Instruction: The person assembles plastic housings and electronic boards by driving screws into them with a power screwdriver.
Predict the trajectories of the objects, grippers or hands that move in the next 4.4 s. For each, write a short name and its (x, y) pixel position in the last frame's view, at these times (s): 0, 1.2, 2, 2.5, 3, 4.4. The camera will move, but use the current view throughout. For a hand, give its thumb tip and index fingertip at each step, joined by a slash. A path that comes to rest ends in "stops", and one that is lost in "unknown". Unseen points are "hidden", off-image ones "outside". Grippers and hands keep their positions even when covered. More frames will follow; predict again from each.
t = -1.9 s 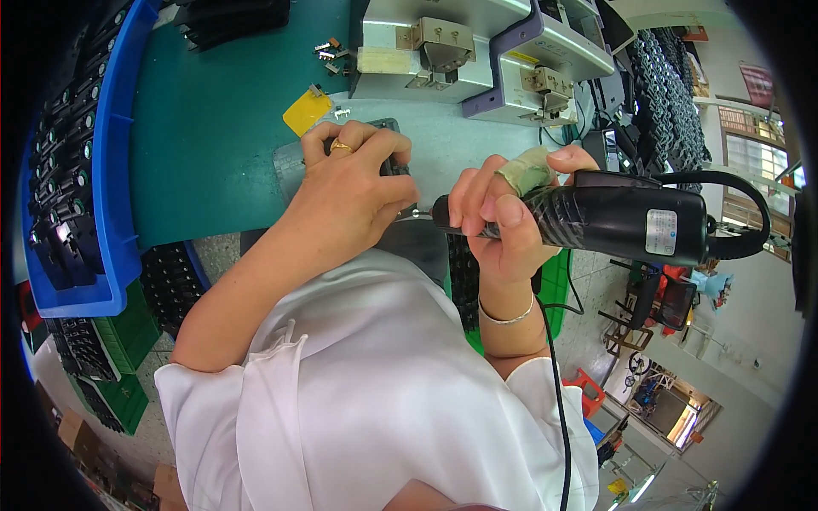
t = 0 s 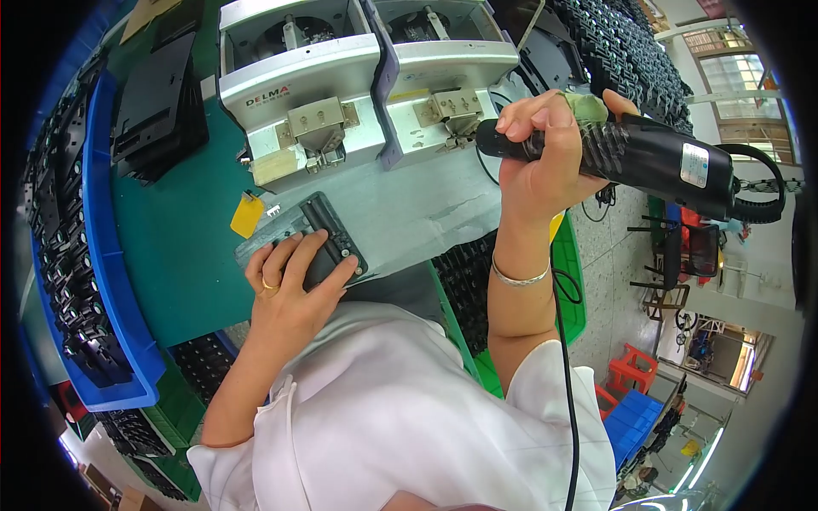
black electric screwdriver: (626, 156) (439, 273) (411, 268) (536, 281) (626, 168) (510, 234)
left hand: (338, 293)/(351, 264) (320, 306)/(316, 294) (321, 306)/(317, 293) (323, 308)/(317, 289) (329, 302)/(325, 281) (346, 270)/(339, 258)
right hand: (554, 104)/(606, 83) (323, 281)/(358, 214) (305, 280)/(326, 244) (426, 251)/(496, 187) (557, 112)/(617, 96) (485, 223)/(542, 127)

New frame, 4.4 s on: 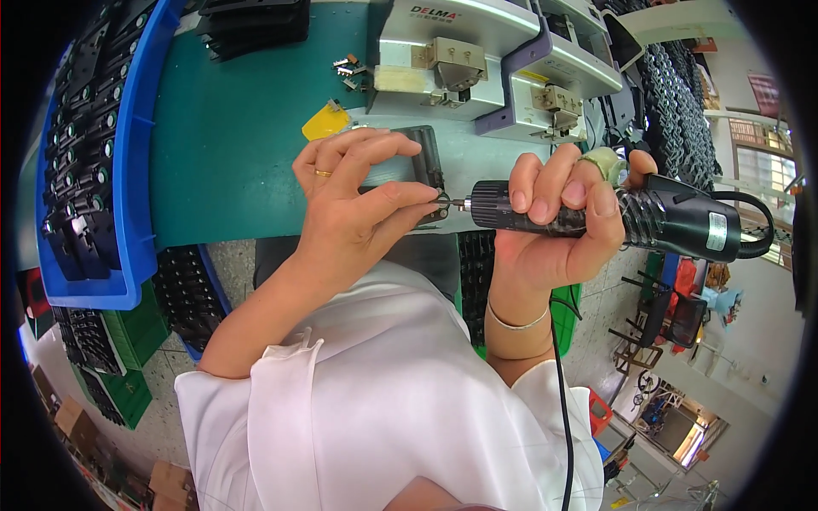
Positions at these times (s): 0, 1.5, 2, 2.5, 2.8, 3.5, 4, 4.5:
black electric screwdriver: (613, 215) (538, 221) (521, 243) (571, 230) (619, 215) (602, 201) (597, 195) (585, 194)
black plastic housing plate with hinge: (387, 176) (376, 182) (373, 179) (365, 192) (257, 125) outside outside outside
left hand: (418, 213)/(423, 196) (374, 245)/(368, 224) (371, 243)/(366, 206) (353, 255)/(347, 186) (264, 212)/(218, 141) outside outside outside
right hand: (607, 196)/(652, 145) (414, 203)/(485, 143) (393, 203)/(448, 178) (501, 197)/(553, 172) (583, 188)/(615, 161) (557, 173)/(588, 157) (548, 169)/(582, 152) (533, 169)/(568, 153)

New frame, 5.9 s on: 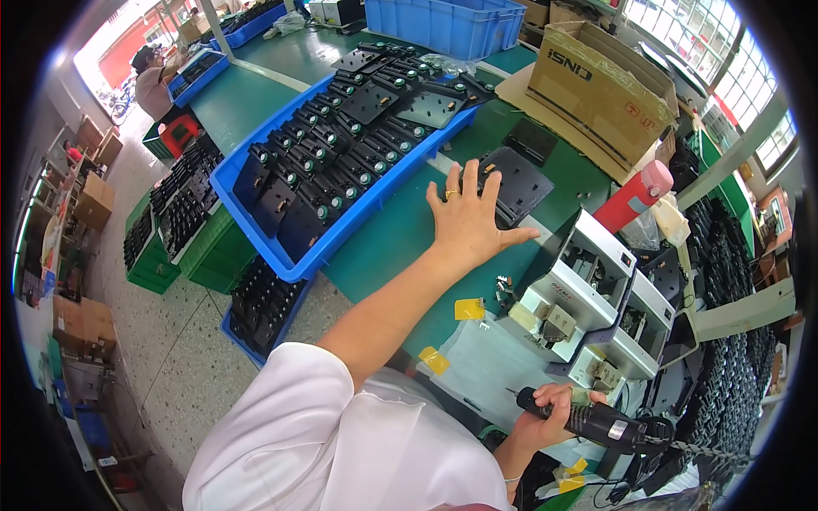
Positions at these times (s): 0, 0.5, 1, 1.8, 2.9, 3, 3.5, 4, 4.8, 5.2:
black electric screwdriver: (589, 420) (598, 421) (596, 444) (639, 388) (645, 350) (638, 367) (579, 410) (564, 412) (558, 402) (585, 371)
black plastic housing plate with hinge: (369, 101) (375, 92) (380, 86) (439, 357) (459, 352) (459, 354) (460, 351) (460, 352) (469, 350) (464, 343)
left hand: (526, 230)/(490, 172) (411, 103)/(376, 72) (414, 96)/(383, 59) (432, 407)/(487, 363) (449, 404)/(490, 367) (443, 401)/(479, 374) (447, 388)/(467, 394) (448, 390)/(469, 394) (474, 402)/(484, 396) (496, 391)/(488, 384)
right hand: (565, 391)/(594, 391) (576, 394)/(604, 393) (581, 415)/(610, 414) (611, 340)/(658, 332) (594, 309)/(636, 296) (595, 332)/(641, 311) (535, 383)/(584, 358) (513, 378)/(560, 368) (582, 397)/(578, 406) (639, 368)/(618, 378)

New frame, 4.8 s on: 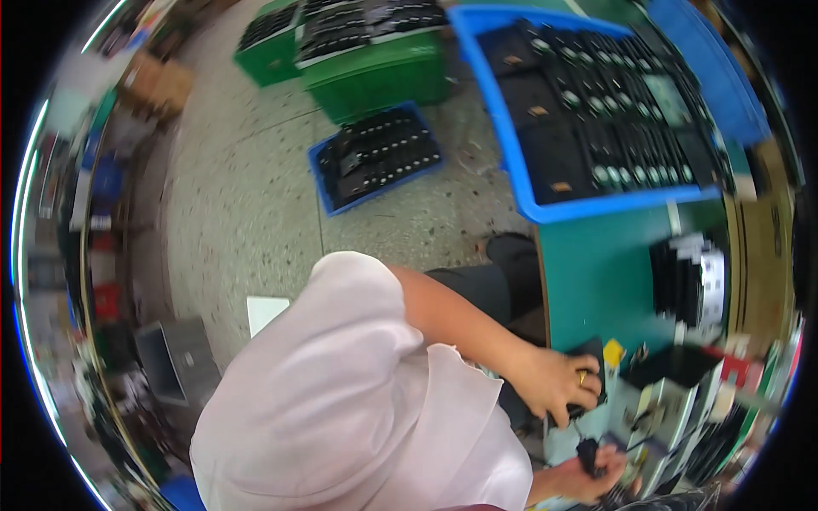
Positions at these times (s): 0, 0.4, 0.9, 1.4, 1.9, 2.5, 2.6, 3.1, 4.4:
black electric screwdriver: (598, 464) (628, 453) (636, 508) (655, 505) (670, 492) (634, 506) (623, 508) (612, 503) outside
left hand: (543, 418)/(558, 420) (564, 420)/(565, 410) (543, 427)/(566, 423) (546, 394)/(562, 418) (542, 395)/(561, 415) (535, 395)/(565, 414) stops
right hand: (615, 473)/(608, 477) (654, 481)/(641, 477) (653, 499)/(638, 500) (675, 473)/(683, 485) (679, 439)/(698, 452) (641, 474)/(663, 479) (625, 473)/(653, 478) (610, 459)/(636, 467) outside

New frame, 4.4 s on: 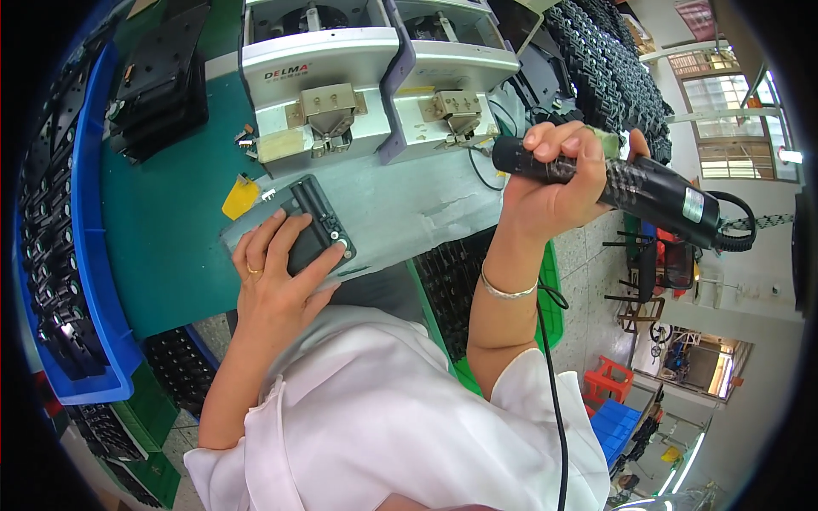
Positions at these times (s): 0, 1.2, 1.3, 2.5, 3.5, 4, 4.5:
black electric screwdriver: (620, 185) (594, 95) (595, 98) (394, 218) (562, 192) (624, 171) (609, 143)
black plastic housing plate with hinge: (289, 230) (287, 233) (288, 234) (271, 243) (297, 230) stops
left hand: (328, 290)/(339, 254) (325, 300)/(323, 258) (322, 302)/(316, 260) (295, 293)/(293, 278) (330, 282)/(320, 269) (308, 294)/(300, 278) unknown
right hand: (590, 138)/(639, 127) (530, 76)/(575, 42) (531, 79)/(577, 45) (309, 244)/(349, 167) (513, 158)/(508, 190) (568, 123)/(626, 102) (548, 99)/(601, 82)

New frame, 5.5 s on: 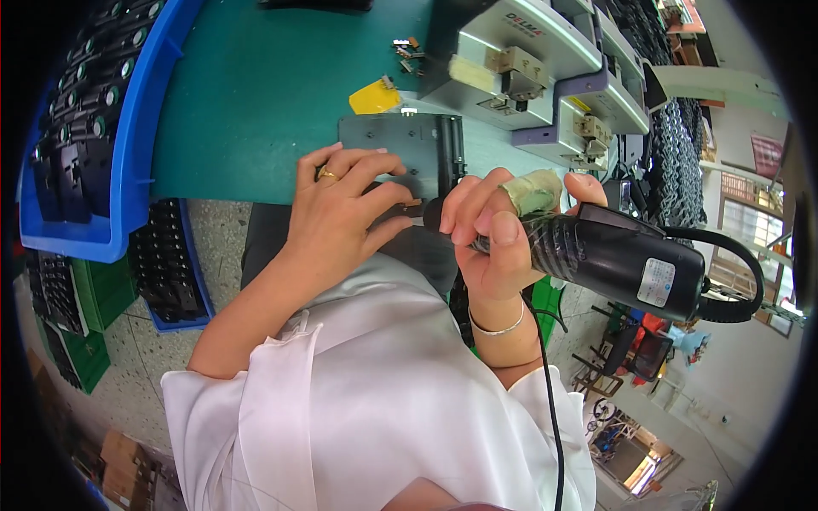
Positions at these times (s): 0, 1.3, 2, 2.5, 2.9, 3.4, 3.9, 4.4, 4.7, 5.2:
black electric screwdriver: (582, 250) (592, 223) (582, 205) (622, 237) (636, 236) (627, 225) (615, 210) (606, 212) stops
black plastic housing plate with hinge: (401, 162) (404, 163) (401, 156) (401, 171) (372, 76) outside outside outside outside outside
left hand: (396, 221)/(397, 204) (399, 220)/(402, 196) (398, 199)/(399, 195) (380, 229)/(385, 156) (353, 172)/(341, 73) outside outside outside outside outside
right hand: (501, 220)/(557, 164) (549, 182)/(594, 156) (489, 165)/(546, 136) (586, 203)/(621, 179) (614, 215)/(640, 189) (594, 195)/(619, 177) (582, 184)/(607, 168) (572, 184)/(594, 166) (564, 186)/(588, 167) (562, 187)/(592, 164)

